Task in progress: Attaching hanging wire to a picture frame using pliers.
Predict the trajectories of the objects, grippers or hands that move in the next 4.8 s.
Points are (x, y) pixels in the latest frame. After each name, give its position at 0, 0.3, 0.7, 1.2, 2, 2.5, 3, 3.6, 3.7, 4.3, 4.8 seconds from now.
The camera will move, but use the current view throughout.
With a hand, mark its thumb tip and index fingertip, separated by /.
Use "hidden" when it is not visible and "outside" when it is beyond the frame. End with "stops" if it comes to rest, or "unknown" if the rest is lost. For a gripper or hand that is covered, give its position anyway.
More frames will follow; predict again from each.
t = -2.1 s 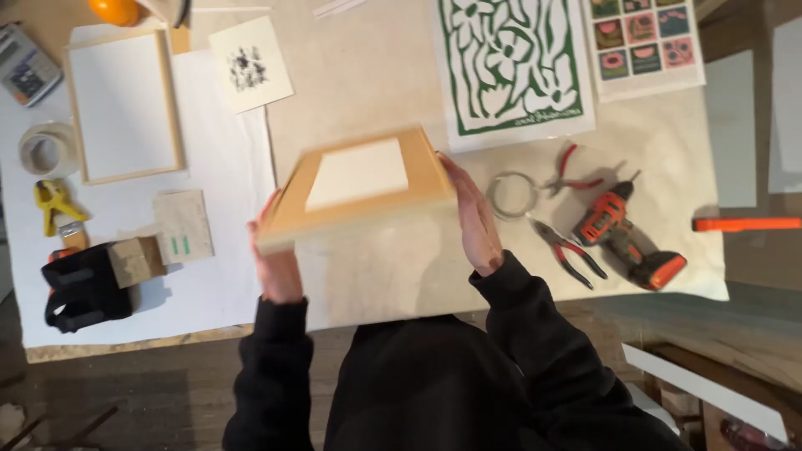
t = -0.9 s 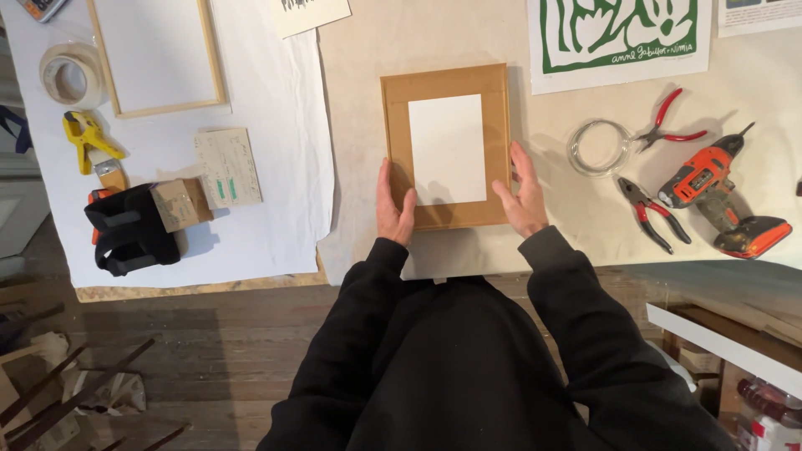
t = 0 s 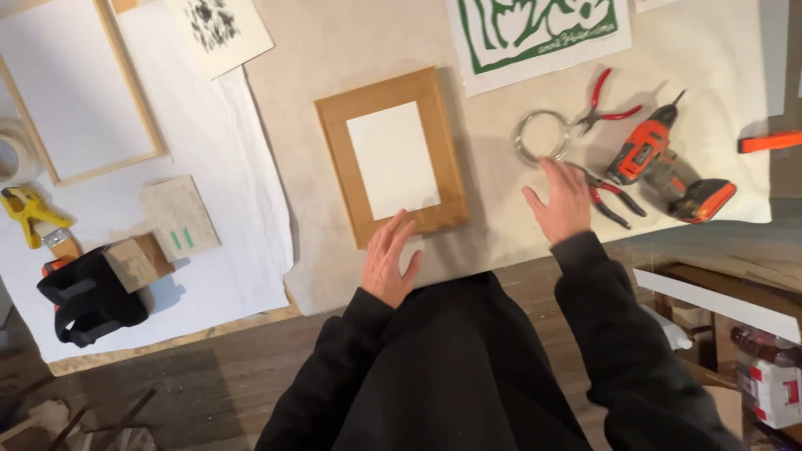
coil of silver wire: (541, 138) (545, 130) (536, 171) (543, 221) (554, 247) (563, 268) (579, 268) (496, 237) (496, 238) (517, 239) (488, 285)
left hand: (419, 252)/(415, 223) (477, 250)/(476, 229) (500, 209)/(490, 186) (509, 210)/(519, 209) (509, 242)/(528, 248) (519, 265)/(539, 272) (537, 264)/(555, 266) (495, 230)/(502, 218) (490, 228)/(500, 215) (458, 240)/(482, 268) (448, 299)/(470, 311)
right hand: (520, 190)/(539, 160) (525, 157)/(524, 149) (547, 185)/(549, 162) (600, 199)/(569, 177) (587, 198)/(577, 195) (594, 218)/(585, 213) (591, 221)/(576, 230) (527, 261)/(533, 242) (537, 257)/(539, 240) (563, 266)/(561, 266) (559, 232)/(557, 214)

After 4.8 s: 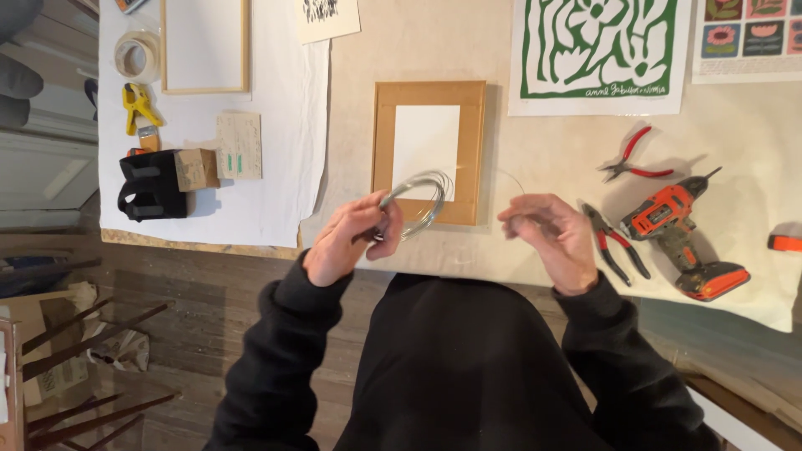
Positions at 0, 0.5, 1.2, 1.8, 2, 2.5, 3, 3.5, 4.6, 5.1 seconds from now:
coil of silver wire: (412, 205) (348, 207) (338, 184) (344, 168) (345, 164) (350, 171) (351, 169) (353, 170) stops
left hand: (378, 208)/(396, 232) (338, 238)/(340, 238) (330, 203)/(328, 204) (324, 175)/(324, 180) (328, 173)/(327, 179) (333, 184)/(332, 182) (342, 187)/(337, 182) (351, 194)/(347, 195) (349, 199)/(347, 197) (346, 204)/(345, 200)
right hand: (515, 221)/(518, 205) (502, 194)/(492, 188) (471, 201)/(474, 200) (490, 208)/(496, 210) (491, 207)/(497, 208) (485, 206)/(490, 208) (491, 203)/(494, 205) (492, 206)/(495, 207) (480, 198)/(488, 202) (652, 176)/(635, 158)

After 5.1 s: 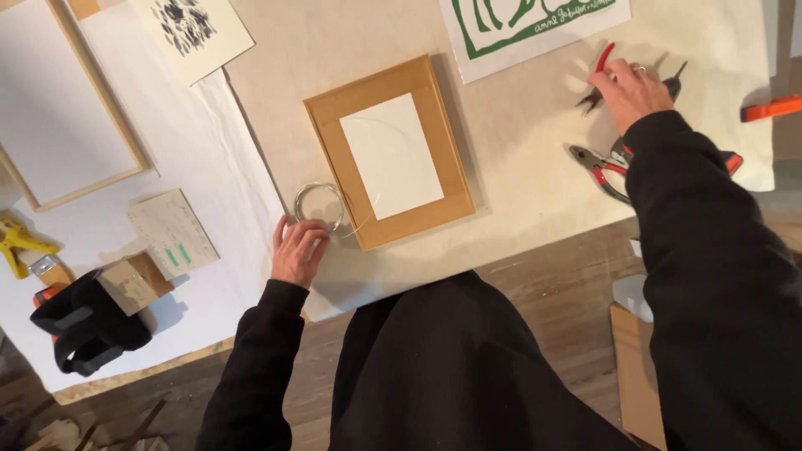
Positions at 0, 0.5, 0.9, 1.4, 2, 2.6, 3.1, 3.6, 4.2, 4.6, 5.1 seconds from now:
coil of silver wire: (320, 207) (307, 208) (253, 234) (253, 278) (234, 289) (243, 291) (253, 285) hidden hidden hidden hidden
small red-handled needle-nose pliers: (603, 80) (645, 67) (481, 183) (319, 321) (299, 323) (288, 312) (282, 314) (275, 296) (278, 287) (275, 289) (273, 291)
left hand: (327, 240)/(325, 238) (308, 240)/(306, 234) (233, 248)/(228, 244) (241, 274)/(236, 274) (234, 281)/(228, 283) (248, 284)/(244, 288) (256, 278)/(252, 282) (270, 272)/(264, 276) stops
right hand: (618, 89)/(597, 76) (641, 62)/(656, 47) (474, 176)/(452, 171) (350, 293)/(331, 282) (335, 302)/(306, 271) (324, 282)/(320, 292) (322, 286)/(314, 277) (314, 276)/(314, 266) stops

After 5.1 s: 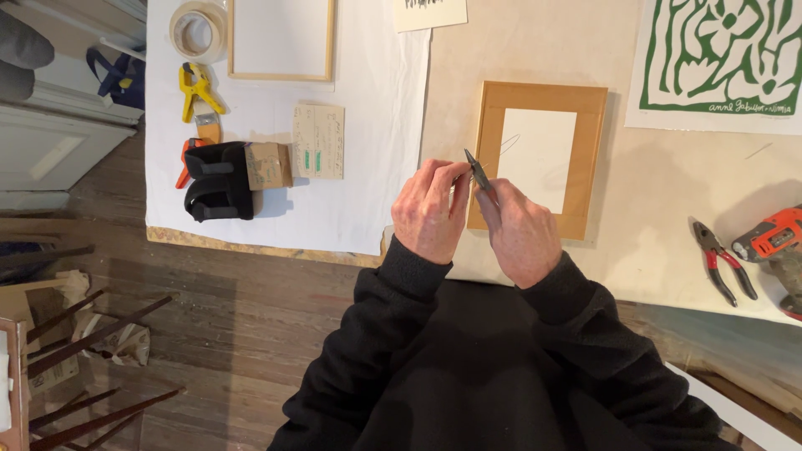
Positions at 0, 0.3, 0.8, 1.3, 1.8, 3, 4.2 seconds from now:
coil of silver wire: hidden hidden (452, 188) (452, 187) (444, 200) (386, 124) (392, 137)
small red-handled needle-nose pliers: (481, 179) (481, 179) (484, 185) (489, 201) (510, 190) (599, 234) (642, 217)
left hand: (465, 172)/(468, 171) (464, 171)/(468, 170) (470, 179)/(469, 175) (460, 178)/(466, 175) (461, 196)/(463, 192) (394, 133)/(399, 130) (583, 251)/(595, 244)
right hand: (481, 195)/(485, 193) (476, 194)/(485, 205) (470, 189)/(484, 215) (480, 209)/(475, 209) (487, 187)/(485, 179) (568, 225)/(575, 211) (679, 203)/(697, 196)

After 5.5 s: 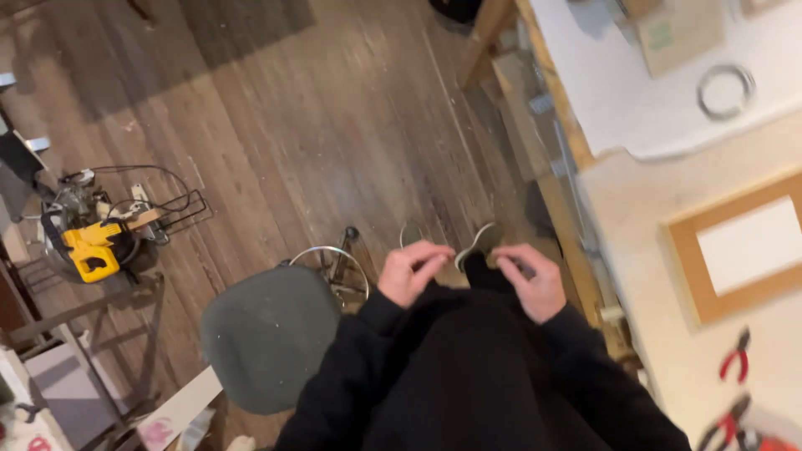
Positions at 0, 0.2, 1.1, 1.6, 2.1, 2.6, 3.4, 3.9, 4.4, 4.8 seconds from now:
cut length of thin wire: (474, 254) (410, 248) hidden hidden hidden hidden (550, 277) (629, 313) (635, 274) (631, 257)
cardboard box of scraps: hidden hidden (613, 250) (611, 249) (520, 198) (471, 182) (471, 182) hidden hidden hidden
left hand: (444, 264)/(453, 261) (400, 255)/(409, 254) (440, 250)/(445, 250) (455, 256)/(461, 255) (449, 242)/(453, 240) (445, 237)/(449, 237) (542, 277)/(552, 276) (614, 327)/(622, 324) (599, 233)/(607, 231) (609, 209)/(602, 205)
right hand: (500, 267)/(496, 257) (412, 253)/(415, 235) (588, 272)/(605, 273) (627, 276)/(633, 266) (501, 223)/(501, 213) (455, 306)/(455, 307) (554, 280)/(569, 267) (666, 340)/(672, 335) (664, 305)/(669, 304) (666, 295)/(668, 300)

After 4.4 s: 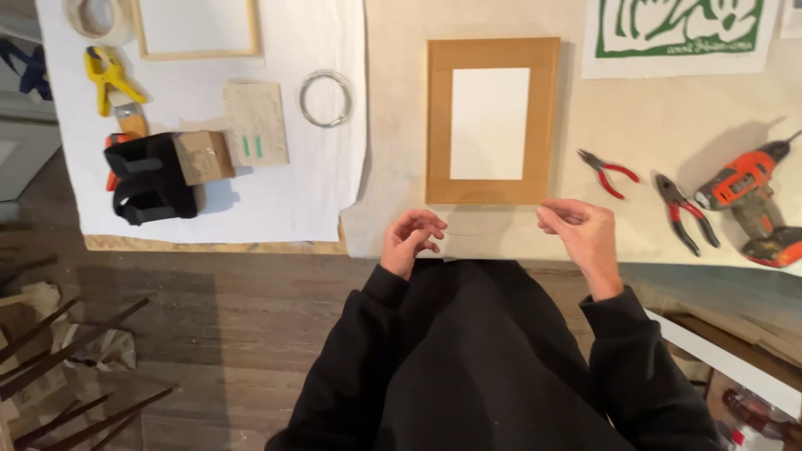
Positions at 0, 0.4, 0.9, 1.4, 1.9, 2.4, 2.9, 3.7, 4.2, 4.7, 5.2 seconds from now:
cut length of thin wire: (491, 219) (484, 192) (487, 175) (487, 174) (484, 174) (491, 176) (488, 175) (487, 177) (486, 176) (493, 176) (596, 161)
left hand: (430, 229)/(434, 217) (426, 182)/(421, 181) (419, 163)/(413, 162) (417, 163)/(412, 163) (414, 162)/(408, 163) (418, 165)/(412, 165) (419, 165)/(411, 164) (418, 166)/(412, 166) (420, 166)/(414, 166) (432, 167)/(426, 164) (541, 247)/(558, 214)
right hand: (539, 214)/(544, 203) (539, 188)/(549, 184) (555, 159)/(572, 163) (553, 165)/(569, 159) (554, 168)/(579, 154) (558, 172)/(579, 153) (555, 171)/(569, 161) (553, 171)/(565, 160) (555, 171)/(561, 161) (558, 171)/(564, 167) (618, 137)/(657, 148)

